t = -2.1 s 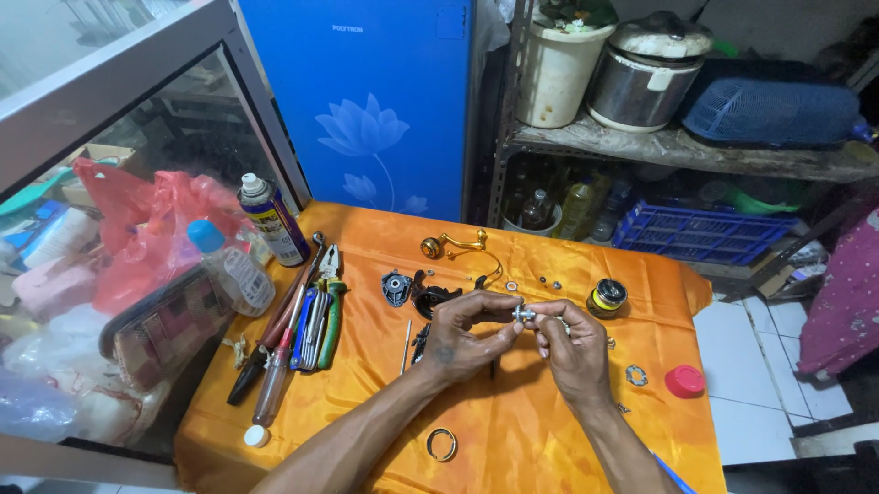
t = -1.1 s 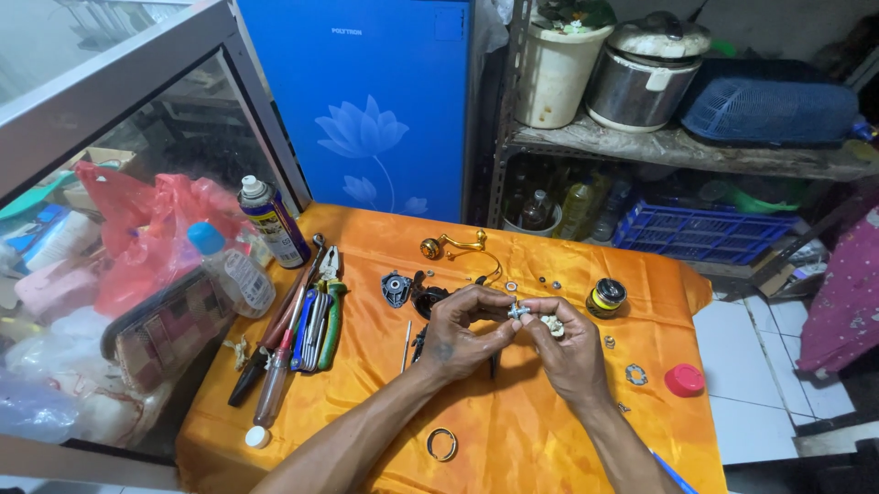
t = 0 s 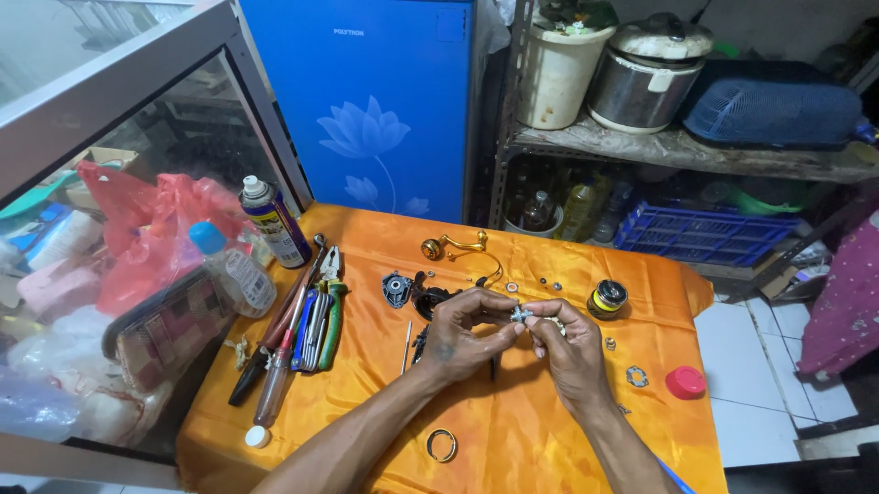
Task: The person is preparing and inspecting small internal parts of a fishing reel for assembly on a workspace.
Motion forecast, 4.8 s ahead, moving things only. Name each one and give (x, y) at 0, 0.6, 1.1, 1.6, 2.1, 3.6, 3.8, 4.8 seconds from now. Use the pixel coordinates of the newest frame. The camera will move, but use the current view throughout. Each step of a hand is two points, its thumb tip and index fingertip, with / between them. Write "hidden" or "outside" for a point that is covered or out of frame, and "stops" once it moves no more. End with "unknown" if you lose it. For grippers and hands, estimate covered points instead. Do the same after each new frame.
small silver gear with shaft: (521, 314) (528, 324) (522, 316) (518, 313) (524, 313) hidden (497, 446) (531, 302)
small crumpled white wipe: (556, 325) (565, 330) (549, 333) (564, 304) (544, 317) (552, 328) (549, 326) (560, 317)
left hand: (520, 327)/(516, 305) (518, 330)/(520, 315) (521, 326)/(518, 305) (518, 325)/(512, 305) (517, 323)/(515, 306) outside/(550, 472) (508, 475)/(513, 432) (528, 309)/(527, 289)
right hand: (531, 318)/(524, 313) (543, 319)/(528, 320) (548, 311)/(534, 312) (559, 306)/(550, 281) (541, 319)/(524, 297) (551, 318)/(554, 310) (553, 317)/(547, 312) (543, 312)/(535, 293)

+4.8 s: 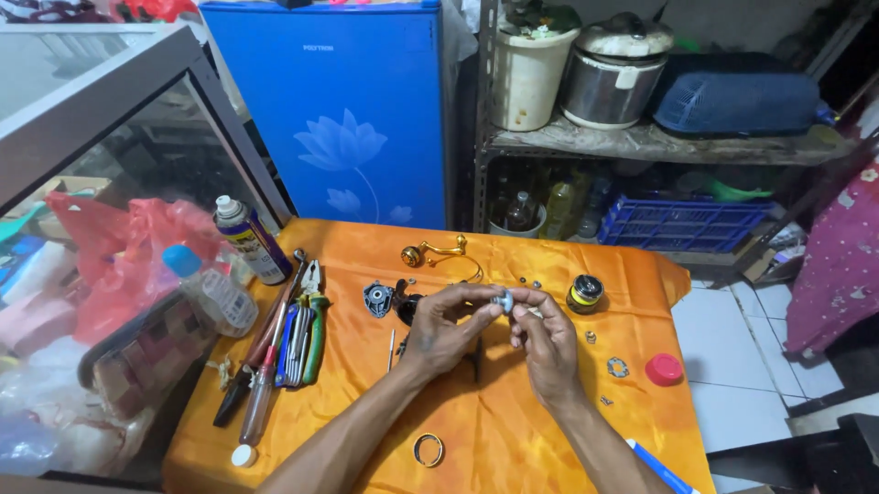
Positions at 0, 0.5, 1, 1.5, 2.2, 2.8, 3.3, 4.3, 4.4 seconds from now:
small silver gear with shaft: (505, 302) (504, 312) (509, 316) (497, 305) (503, 313) (506, 316) (510, 323) (499, 307) (500, 308)
small crumpled white wipe: (536, 314) (535, 316) (525, 344) (532, 323) (539, 325) (539, 326) (543, 326) (535, 320) (531, 314)
left hand: (501, 309)/(500, 289) (506, 328)/(503, 302) (503, 332)/(505, 294) (497, 323)/(493, 289) (504, 330)/(500, 301) (505, 332)/(501, 304) (509, 338)/(504, 309) (501, 324)/(496, 294) (502, 324)/(496, 293)
right hand: (518, 310)/(510, 292) (517, 312)/(511, 303) (513, 325)/(516, 329) (511, 315)/(507, 313) (514, 315)/(514, 319) (519, 319)/(513, 319) (520, 319)/(516, 323) (534, 312)/(517, 291) (528, 316)/(512, 291)

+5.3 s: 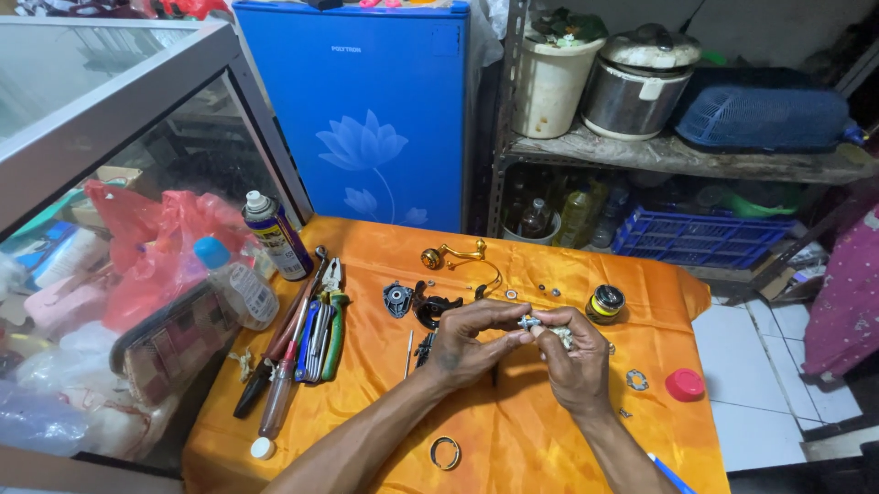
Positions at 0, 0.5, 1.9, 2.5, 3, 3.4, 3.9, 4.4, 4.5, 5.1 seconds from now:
left hand: (530, 339)/(528, 308) (529, 340)/(526, 310) (521, 329)/(522, 299) (513, 320)/(517, 297) (522, 330)/(524, 303) stops
right hand: (539, 327)/(535, 322) (539, 325)/(536, 320) (540, 328)/(530, 310) (535, 318)/(526, 304) (534, 321)/(530, 306) (533, 321)/(531, 314) stops

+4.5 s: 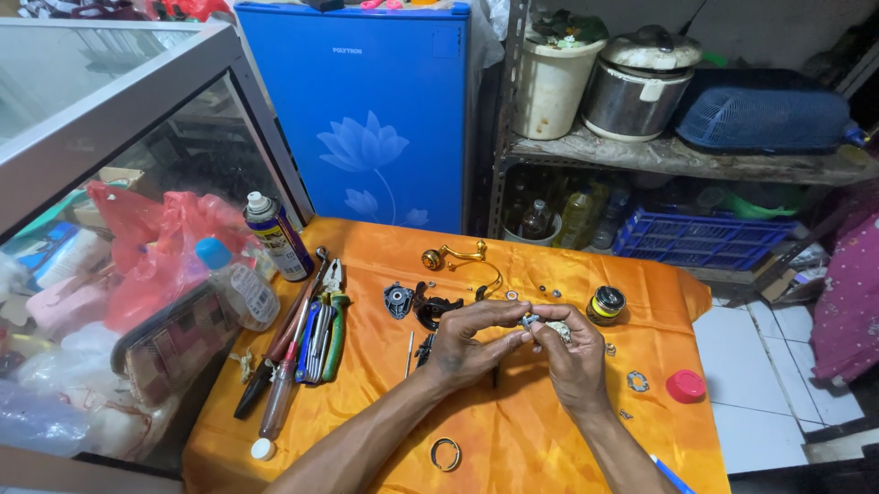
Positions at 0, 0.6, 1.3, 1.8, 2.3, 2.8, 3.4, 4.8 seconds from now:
small crumpled white wipe: (558, 329) (559, 330) (568, 335) (548, 342) (558, 329) (559, 330) (554, 347) (564, 322)
left hand: (528, 336)/(527, 309) (526, 336)/(527, 310) (529, 337)/(531, 315) (528, 333)/(527, 302) (529, 333)/(525, 307) (529, 335)/(524, 309) (531, 338)/(529, 314) (519, 321)/(516, 295)
right hand: (536, 322)/(533, 313) (541, 326)/(534, 315) (545, 327)/(537, 319) (545, 320)/(534, 312) (535, 320)/(531, 310) (535, 321)/(532, 309) (551, 321)/(536, 316) (541, 309)/(535, 293)

